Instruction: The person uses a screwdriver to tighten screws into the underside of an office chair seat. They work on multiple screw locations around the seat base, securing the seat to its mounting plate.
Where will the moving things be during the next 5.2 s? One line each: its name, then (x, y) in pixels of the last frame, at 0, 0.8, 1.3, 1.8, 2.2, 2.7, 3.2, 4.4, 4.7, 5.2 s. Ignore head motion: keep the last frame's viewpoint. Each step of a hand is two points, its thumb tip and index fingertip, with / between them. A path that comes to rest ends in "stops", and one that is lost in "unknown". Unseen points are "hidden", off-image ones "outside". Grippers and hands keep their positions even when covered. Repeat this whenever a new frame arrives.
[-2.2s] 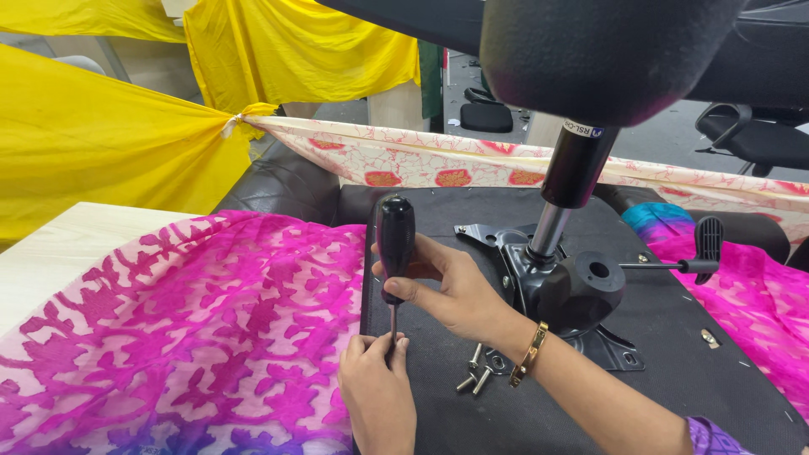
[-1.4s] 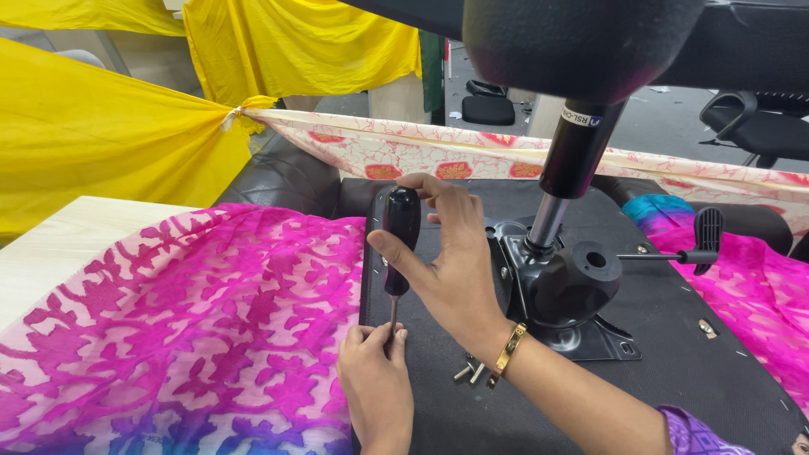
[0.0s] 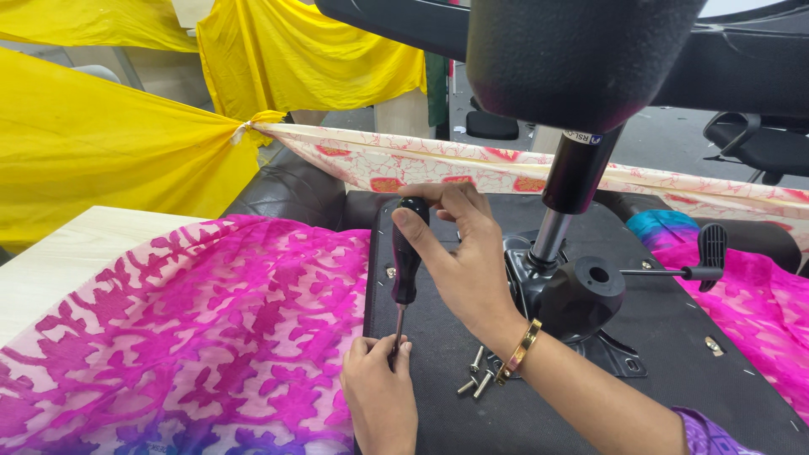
right hand: (395, 219)/(401, 199) (397, 235)/(420, 192) (394, 224)/(411, 201) (410, 221)/(412, 210) (399, 227)/(392, 218) (394, 232)/(412, 221) (397, 231)/(399, 219) (402, 234)/(410, 219) (419, 219)/(412, 215) (422, 217)/(424, 213)

